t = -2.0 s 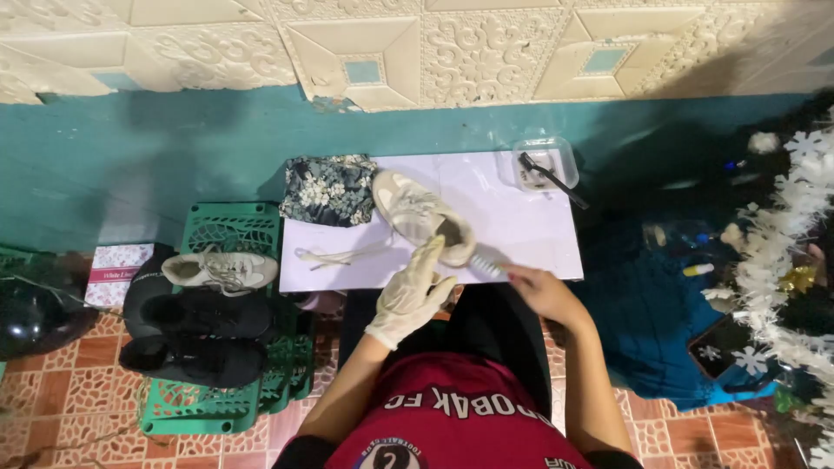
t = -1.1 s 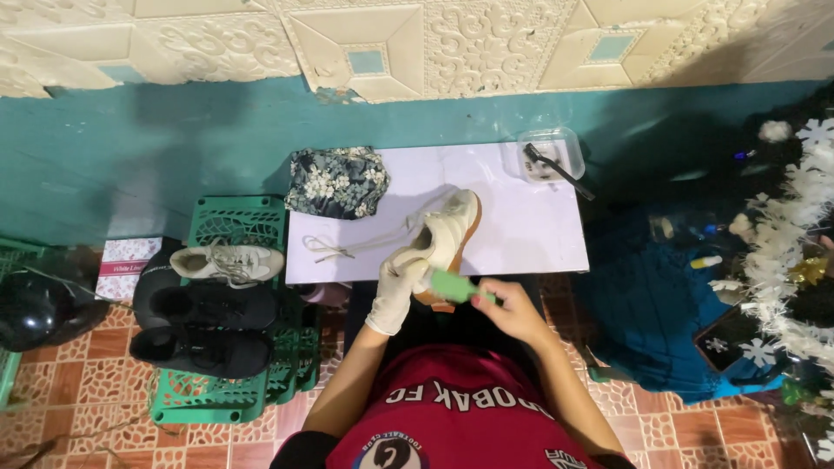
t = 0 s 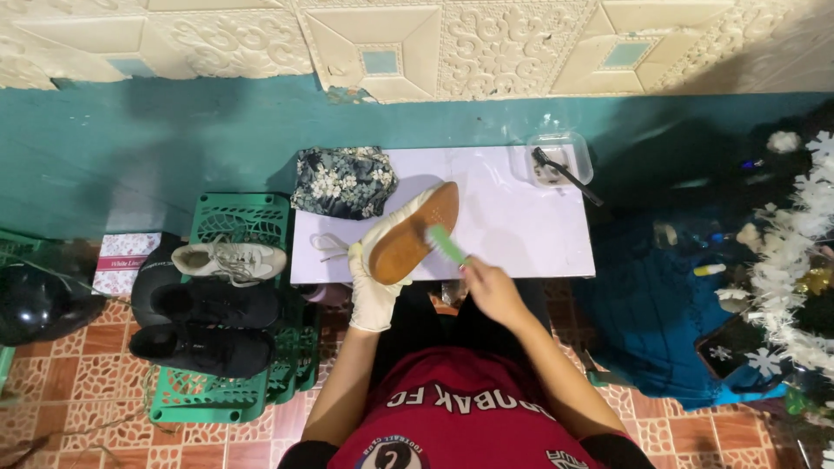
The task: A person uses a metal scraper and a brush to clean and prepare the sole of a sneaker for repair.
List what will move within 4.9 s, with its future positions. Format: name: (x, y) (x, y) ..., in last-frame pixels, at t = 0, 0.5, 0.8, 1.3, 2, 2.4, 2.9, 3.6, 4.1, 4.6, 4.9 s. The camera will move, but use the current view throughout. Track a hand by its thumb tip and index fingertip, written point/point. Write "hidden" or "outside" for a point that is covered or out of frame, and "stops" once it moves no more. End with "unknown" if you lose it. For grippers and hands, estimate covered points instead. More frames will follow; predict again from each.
white sneaker with brown sole: (409, 233) (407, 232) (404, 228) (422, 214) (433, 197) (431, 200) stops
green scrub brush: (455, 253) (584, 189) (577, 162) (581, 142) (416, 237) (418, 219) (411, 234) (432, 241) (468, 226) (479, 212) (487, 203)
left hand: (356, 235)/(380, 239) (345, 240)/(344, 226) (377, 259)/(341, 231) (385, 225)/(373, 213) (366, 200)/(377, 184) (371, 204)/(376, 188) (373, 208)/(378, 192) (395, 216)/(376, 190) stops
right hand: (465, 269)/(459, 269) (579, 211)/(592, 194) (582, 176)/(581, 167) (587, 162)/(586, 149) (434, 253)/(417, 239) (431, 234)/(416, 220) (426, 246)/(410, 238) (444, 257)/(431, 246) (479, 244)/(469, 226) (480, 225)/(487, 205) (488, 218)/(495, 197)

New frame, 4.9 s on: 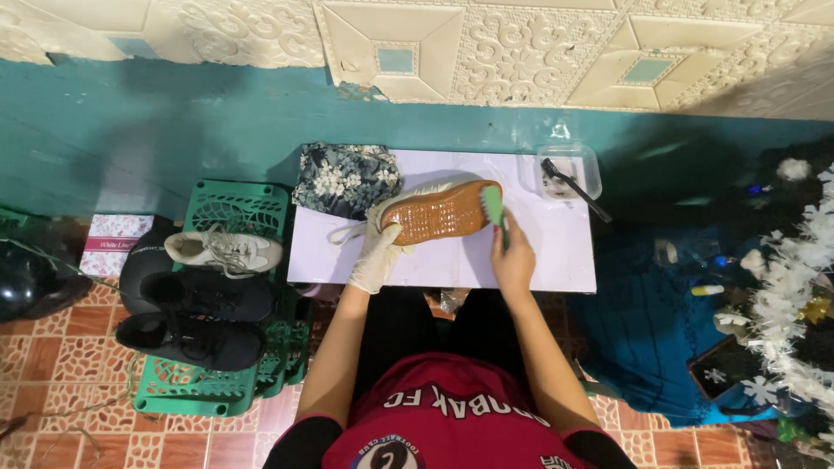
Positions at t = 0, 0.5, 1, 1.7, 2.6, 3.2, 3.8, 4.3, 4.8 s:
green scrub brush: (498, 215) (464, 216) (485, 213) (502, 214) (482, 246) (488, 248) (477, 244) (485, 218) (481, 242)
left hand: (405, 220)/(388, 201) (406, 220)/(390, 202) (406, 220)/(390, 203) (402, 213)/(389, 200) (398, 204)/(390, 198) (399, 207)/(390, 198) (399, 206)/(388, 197) (400, 212)/(387, 197) (400, 214)/(387, 198)
right hand: (498, 230)/(506, 209) (466, 230)/(469, 209) (485, 228)/(490, 207) (501, 228)/(508, 209) (478, 262)/(487, 239) (486, 263)/(494, 241) (477, 264)/(484, 237) (484, 238)/(491, 212) (481, 259)/(488, 232)

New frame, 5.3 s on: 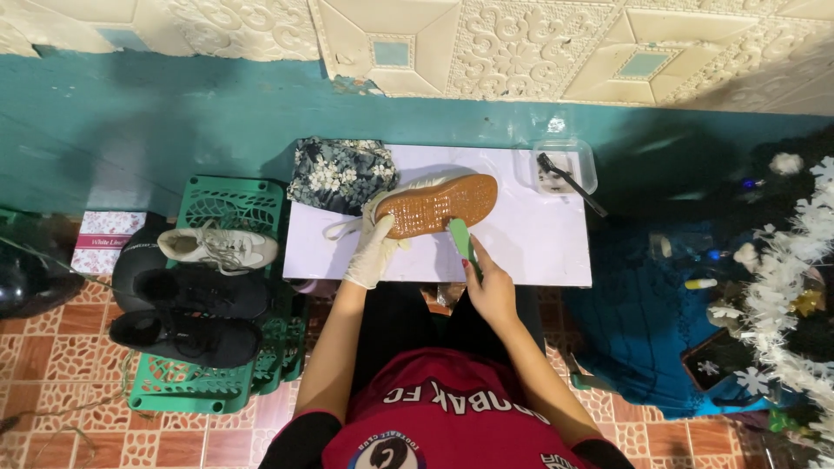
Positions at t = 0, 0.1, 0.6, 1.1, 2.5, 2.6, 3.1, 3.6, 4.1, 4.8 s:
green scrub brush: (464, 248) (466, 236) (463, 227) (463, 260) (437, 242) (430, 227) (424, 270) (409, 240) (417, 242) (415, 250)
left hand: (395, 209)/(382, 194) (396, 209)/(384, 194) (401, 213)/(385, 193) (404, 216)/(387, 196) (405, 220)/(384, 193) (403, 221)/(384, 194) (403, 220)/(384, 193) (384, 223)/(379, 202) stops
right hand: (466, 265)/(471, 238) (467, 254)/(473, 227) (465, 247)/(470, 219) (468, 279)/(470, 251) (451, 264)/(438, 240) (443, 249)/(431, 224) (440, 290)/(426, 270) (423, 264)/(406, 242) (433, 267)/(416, 244) (430, 274)/(412, 253)

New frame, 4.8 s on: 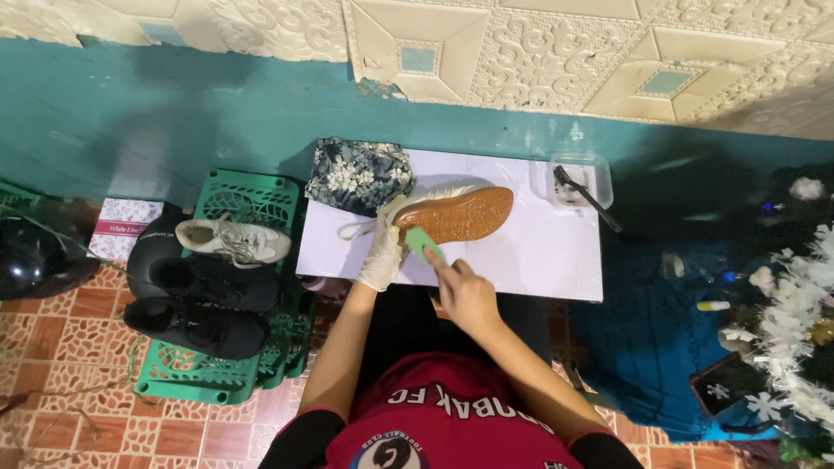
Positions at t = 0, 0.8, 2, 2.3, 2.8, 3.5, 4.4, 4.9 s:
green scrub brush: (430, 253) (435, 241) (433, 278) (449, 232) (436, 260) (446, 262) (453, 227) (464, 250)
left hand: (401, 223)/(399, 206) (397, 224)/(400, 207) (417, 220)/(402, 200) stops
right hand: (443, 277)/(426, 255) (448, 265)/(433, 242) (446, 301)/(428, 279) (459, 258)/(446, 231) (447, 284)/(433, 263) (457, 285)/(444, 265) (461, 251)/(450, 225) (476, 274)/(464, 250)

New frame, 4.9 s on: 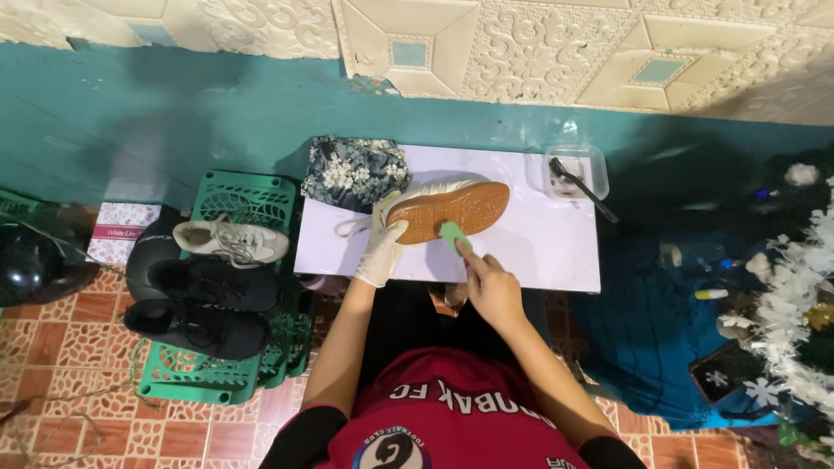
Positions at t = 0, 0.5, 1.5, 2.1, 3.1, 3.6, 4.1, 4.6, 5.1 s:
green scrub brush: (460, 246) (451, 267) (462, 243) (461, 244) (477, 248) (472, 246) (474, 218) (502, 231) (485, 244)
right hand: (472, 270)/(460, 246) (462, 290)/(447, 266) (475, 258)/(467, 237) (470, 264)/(465, 237) (482, 266)/(482, 238) (477, 267)/(479, 237) (477, 237)/(479, 210) (504, 248)/(507, 227) (493, 257)/(490, 238)

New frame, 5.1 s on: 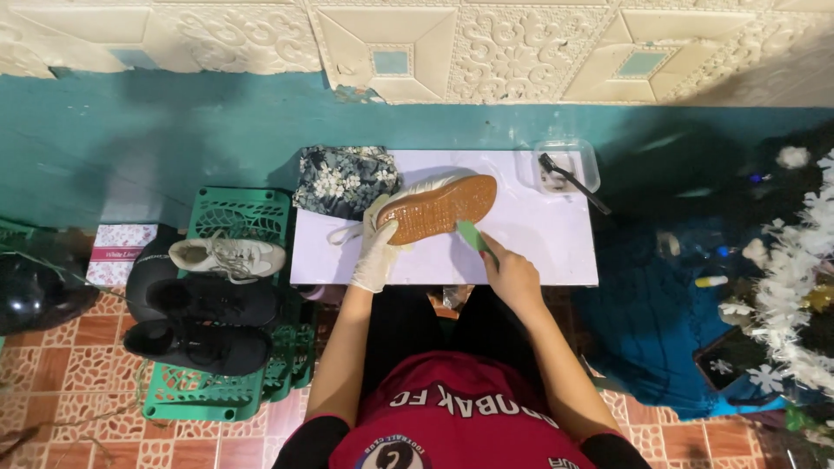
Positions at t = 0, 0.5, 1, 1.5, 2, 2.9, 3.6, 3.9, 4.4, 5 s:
green scrub brush: (477, 244) (471, 205) (501, 212) (491, 238) (484, 197) (499, 232) (512, 225) (510, 200) (515, 222) (508, 221)
left hand: (400, 216)/(382, 202) (395, 213)/(380, 200) (397, 216)/(380, 203) (396, 218)/(379, 204) (393, 214)/(378, 203) (395, 214)/(379, 201) (391, 216)/(378, 205) (396, 217)/(381, 205) (393, 214)/(380, 203) (410, 239)/(388, 208)
right hand: (486, 257)/(482, 237) (474, 220)/(475, 205) (502, 226)/(504, 206) (497, 247)/(492, 231) (485, 210)/(486, 193) (503, 240)/(498, 227) (514, 233)/(512, 220) (515, 210)/(515, 195) (519, 228)/(515, 216) (520, 235)/(512, 219)

